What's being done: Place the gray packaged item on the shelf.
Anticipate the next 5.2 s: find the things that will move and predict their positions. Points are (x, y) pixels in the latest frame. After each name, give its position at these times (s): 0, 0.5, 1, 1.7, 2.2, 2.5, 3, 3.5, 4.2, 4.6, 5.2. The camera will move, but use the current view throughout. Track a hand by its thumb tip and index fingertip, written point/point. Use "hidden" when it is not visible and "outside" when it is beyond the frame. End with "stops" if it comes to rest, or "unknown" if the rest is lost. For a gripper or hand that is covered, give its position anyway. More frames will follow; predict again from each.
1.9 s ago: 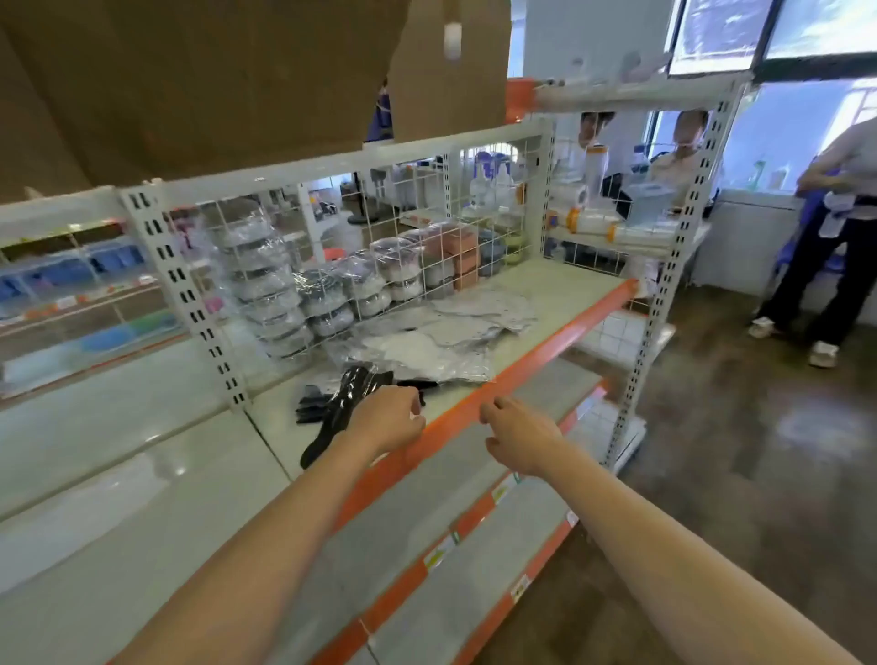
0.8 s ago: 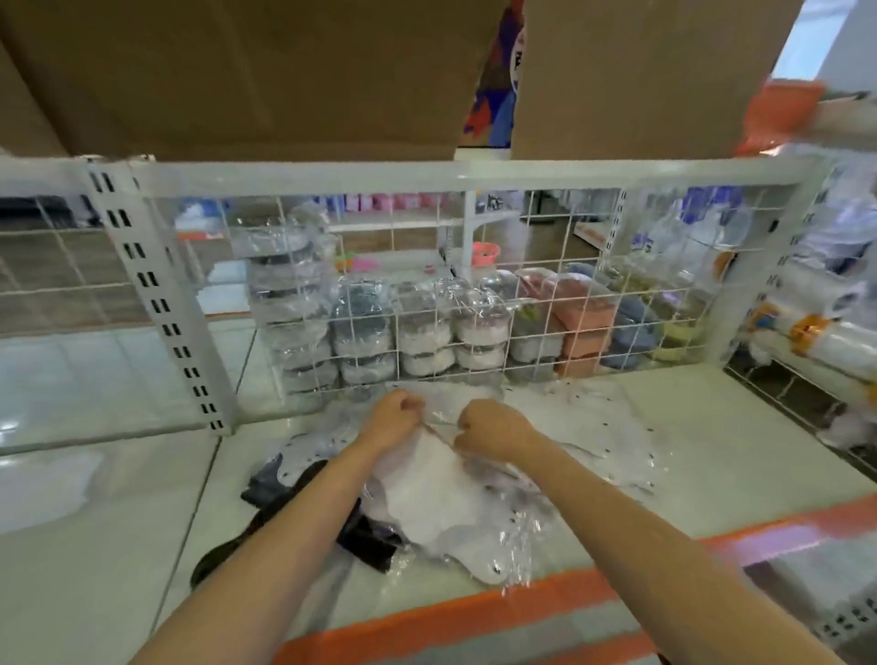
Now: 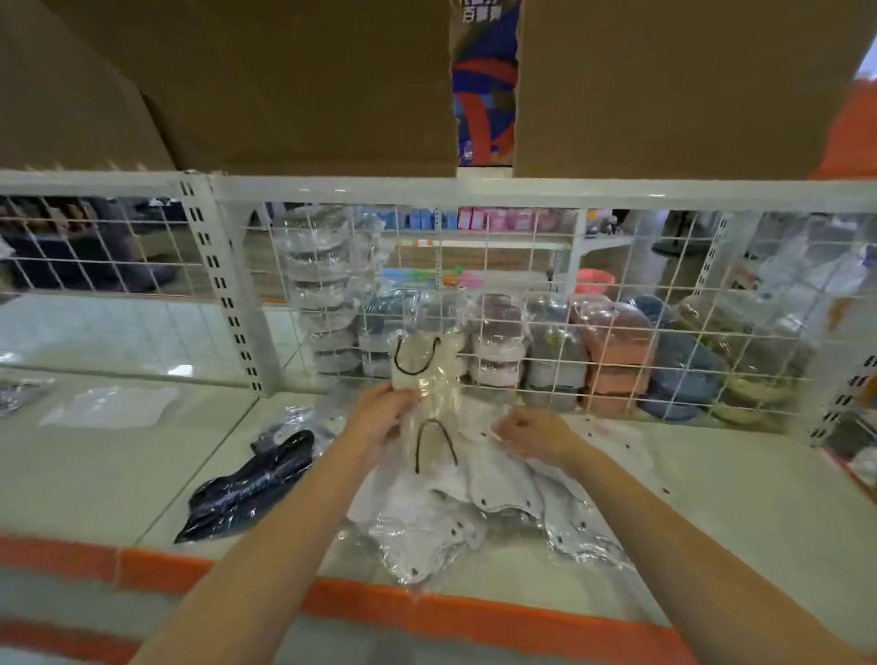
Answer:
gray packaged masks with black ear loops: (428, 400) (395, 424) (438, 410) (456, 385) (382, 395) (409, 408) (493, 410) (420, 401) (475, 406) (408, 377) (150, 430)
left hand: (423, 398)/(424, 391) (376, 407)/(385, 408) (430, 399)/(434, 401) (449, 391)/(456, 379) (385, 389)/(396, 385) (407, 399)/(417, 399) (467, 383)/(482, 398) (417, 395)/(423, 396) (444, 356)/(469, 378) (419, 386)/(407, 363) (122, 426)/(111, 413)
right hand: (490, 422)/(498, 440) (523, 450)/(539, 422) (525, 493)/(547, 451) (503, 379)/(496, 379) (543, 466)/(552, 431) (540, 481)/(577, 464) (546, 411)/(551, 407) (512, 493)/(543, 453) (498, 396)/(509, 412) (418, 391)/(425, 376) (242, 427)/(251, 414)

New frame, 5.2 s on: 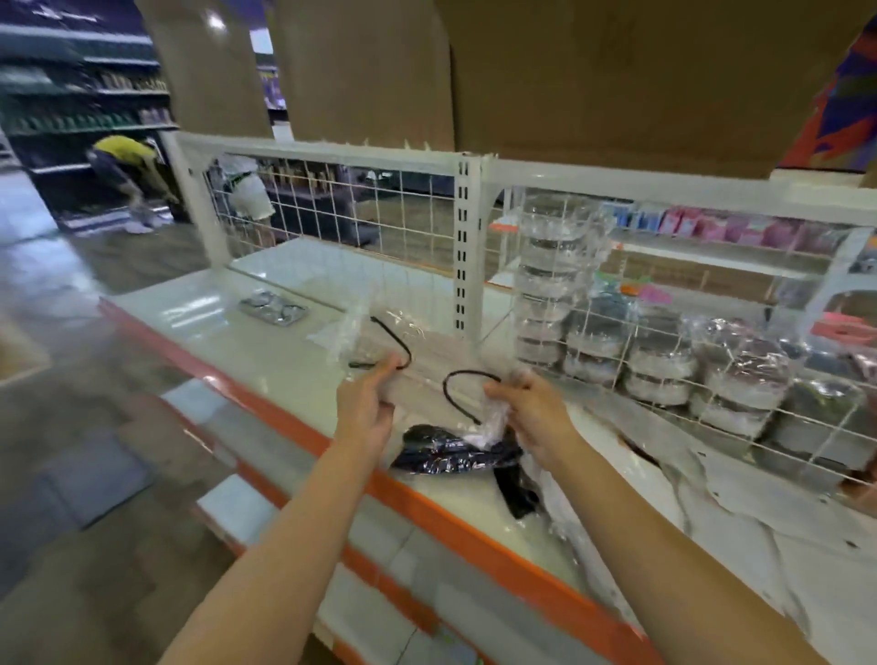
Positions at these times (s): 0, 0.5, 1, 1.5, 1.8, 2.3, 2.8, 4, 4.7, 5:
gray packaged masks with black ear loops: (428, 374) (333, 349) (325, 335) (260, 320) (260, 320) (276, 309) stops
gray packaged masks with black ear loops: hidden hidden hidden hidden hidden hidden hidden (730, 534) (730, 453) (783, 461)
left hand: (397, 363)/(390, 350) (285, 344)/(263, 313) (283, 325)/(265, 301) (215, 311)/(208, 290) (220, 312)/(220, 308) (209, 313)/(218, 314) (272, 334)/(284, 333) (699, 500)/(692, 497) (730, 423)/(698, 418) (779, 455)/(778, 462)
right hand: (478, 392)/(487, 383) (369, 349)/(372, 349) (350, 327)/(350, 321) (278, 315)/(285, 309) (271, 320)/(275, 314) (276, 301)/(299, 300) (305, 332)/(320, 320) (779, 570)/(799, 547) (765, 441)/(777, 446) (866, 477)/(851, 485)

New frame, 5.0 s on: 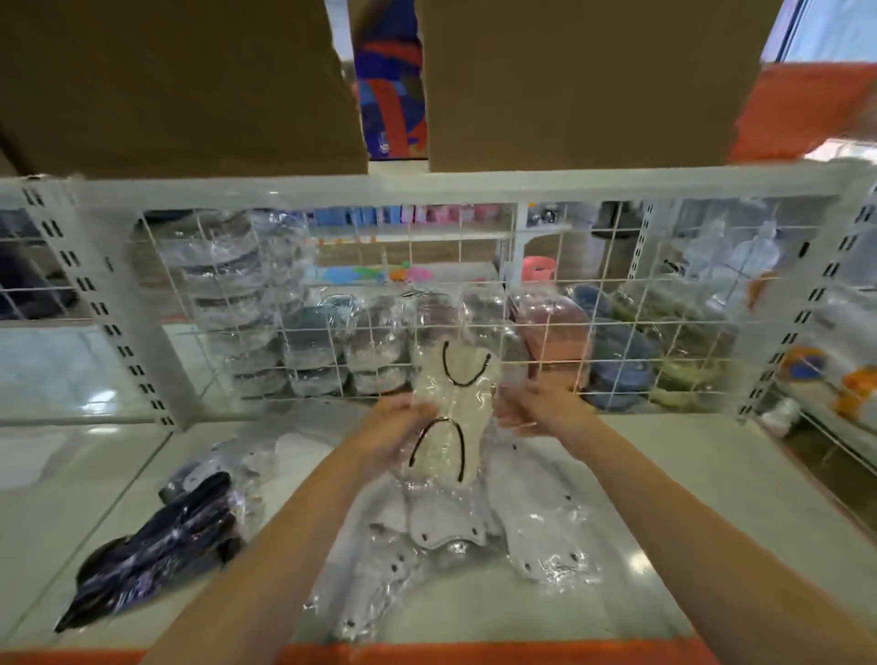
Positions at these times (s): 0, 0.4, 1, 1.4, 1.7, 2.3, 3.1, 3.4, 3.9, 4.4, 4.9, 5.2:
gray packaged masks with black ear loops: (451, 411) (436, 434) (427, 437) (480, 436) (430, 435) (416, 442) (400, 444) (400, 449) (300, 424) (102, 507) (2, 471) (62, 513)
left hand: (442, 410)/(445, 416) (431, 440)/(441, 419) (425, 438)/(433, 438) (451, 396)/(464, 418) (429, 444)/(435, 435) (412, 452)/(419, 439) (404, 457)/(409, 447) (405, 467)/(414, 445) (309, 443)/(303, 441) outside outside outside
right hand: (503, 399)/(498, 408) (514, 494)/(529, 471) (536, 451)/(542, 457) (522, 432)/(528, 419) (528, 435)/(531, 439) (548, 415)/(553, 422) (550, 436)/(540, 427) (463, 445)/(464, 437) (346, 466)/(373, 464) (89, 529)/(114, 511) outside outside

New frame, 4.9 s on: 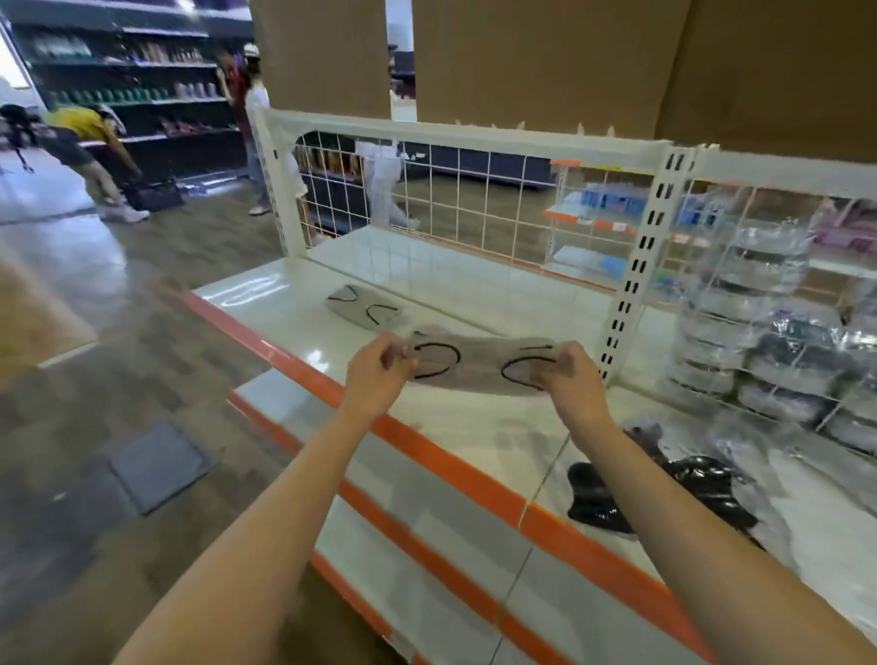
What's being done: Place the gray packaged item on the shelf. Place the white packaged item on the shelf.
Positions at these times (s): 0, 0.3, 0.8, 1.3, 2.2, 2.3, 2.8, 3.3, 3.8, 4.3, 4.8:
gray packaged masks with black ear loops: (478, 363) (476, 400) (394, 347) (361, 337) (373, 317) stops
white packaged masks: (829, 528) (829, 528) (829, 528) (829, 528) (829, 528) (829, 528) (829, 528) (829, 528) (857, 590) (850, 408) (750, 415)
left hand: (415, 363)/(405, 363) (436, 392)/(423, 377) (345, 328)/(342, 317) (302, 324)/(296, 317) (370, 331)/(377, 331) (406, 344)/(413, 341) (597, 529)/(608, 520) (790, 595)/(822, 577) (835, 536)/(868, 538) outside/(858, 407) (788, 406)/(797, 399)
right hand: (537, 369)/(547, 364) (524, 397)/(516, 394) (427, 348)/(429, 344) (378, 328)/(383, 333) (416, 342)/(429, 335) (438, 369)/(451, 357) (659, 614)/(676, 590) outside outside outside (857, 530)/(863, 540)

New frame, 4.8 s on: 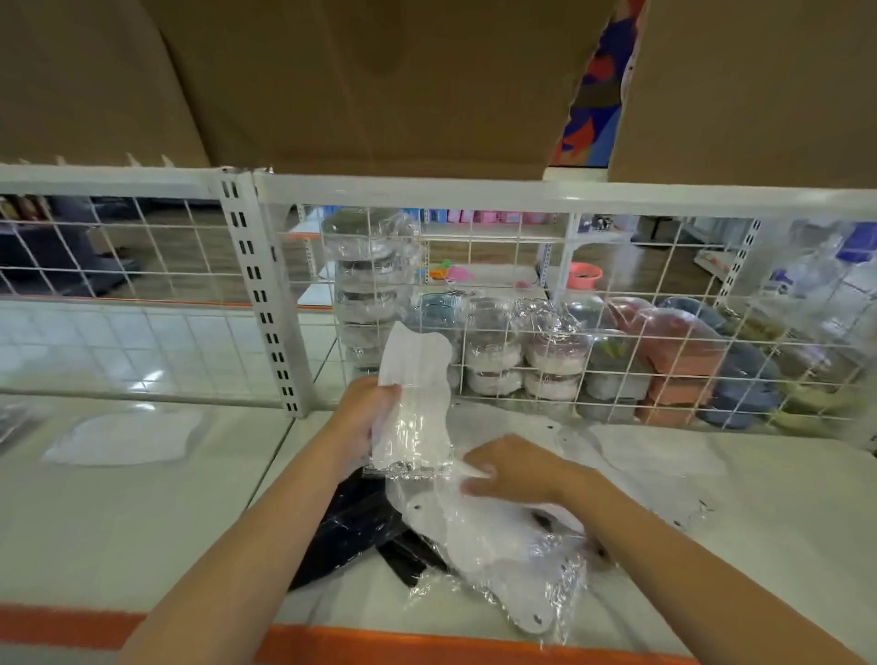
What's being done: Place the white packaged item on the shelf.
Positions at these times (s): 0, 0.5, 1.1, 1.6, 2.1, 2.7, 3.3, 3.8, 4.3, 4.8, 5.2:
white packaged masks: (414, 398) (418, 389) (466, 410) (396, 415) (393, 423) (441, 420) (413, 410) (440, 407) (438, 392) (462, 418) (400, 408)
left hand: (401, 392)/(411, 382) (410, 385)/(416, 368) (458, 409)/(458, 400) (378, 423)/(387, 406) (378, 426)/(388, 409) (435, 409)/(439, 405) (403, 395)/(406, 388) (399, 371)/(414, 379) (391, 363)/(412, 369) (431, 372)/(450, 384) (398, 401)/(397, 389)
right hand: (459, 480)/(469, 483) (538, 376)/(535, 349) (520, 366)/(512, 366) (470, 526)/(480, 450) (505, 410)/(505, 413) (480, 421)/(488, 427) (551, 370)/(558, 346) (489, 394)/(490, 410) (510, 377)/(512, 393) (475, 389)/(512, 410) (559, 365)/(544, 346)

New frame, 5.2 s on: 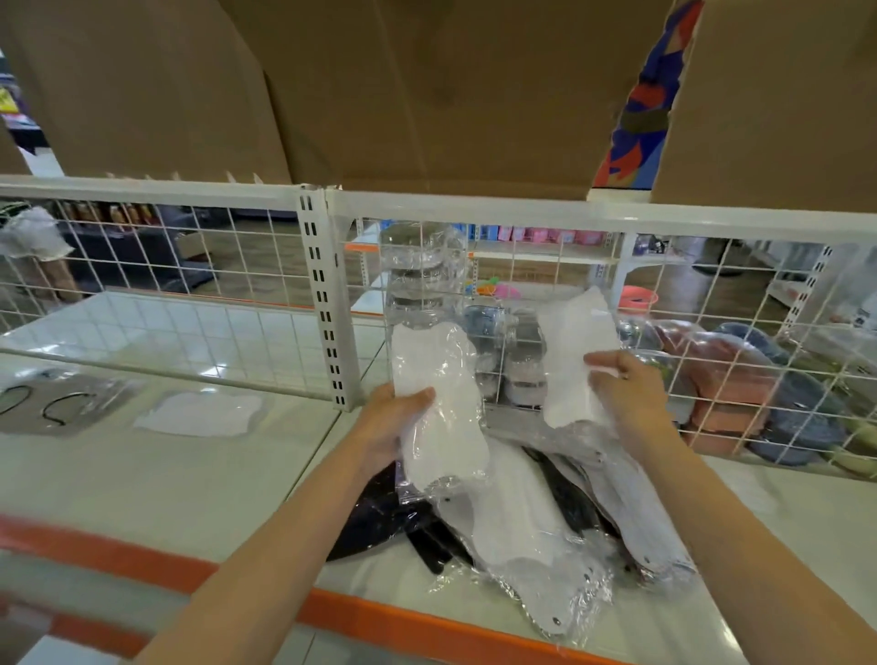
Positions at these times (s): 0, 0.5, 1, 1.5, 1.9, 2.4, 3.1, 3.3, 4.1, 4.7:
white packaged masks: (438, 406) (449, 411) (468, 387) (456, 383) (473, 413) (449, 425) (225, 468) (215, 431) (204, 427) (204, 427)
left hand: (437, 397)/(437, 387) (436, 376)/(449, 383) (466, 376)/(467, 364) (469, 372)/(465, 361) (427, 407)/(410, 383) (411, 439)/(391, 411) (132, 442)/(138, 429) (116, 436)/(123, 435) (342, 433)/(347, 430) (433, 445)/(433, 436)
right hand: (594, 377)/(580, 357) (584, 348)/(570, 332) (507, 386)/(527, 354) (512, 421)/(522, 426) (546, 427)/(550, 419) (521, 437)/(521, 434) (238, 442)/(237, 440) (210, 419)/(211, 420) (388, 439)/(401, 416) (547, 445)/(555, 407)

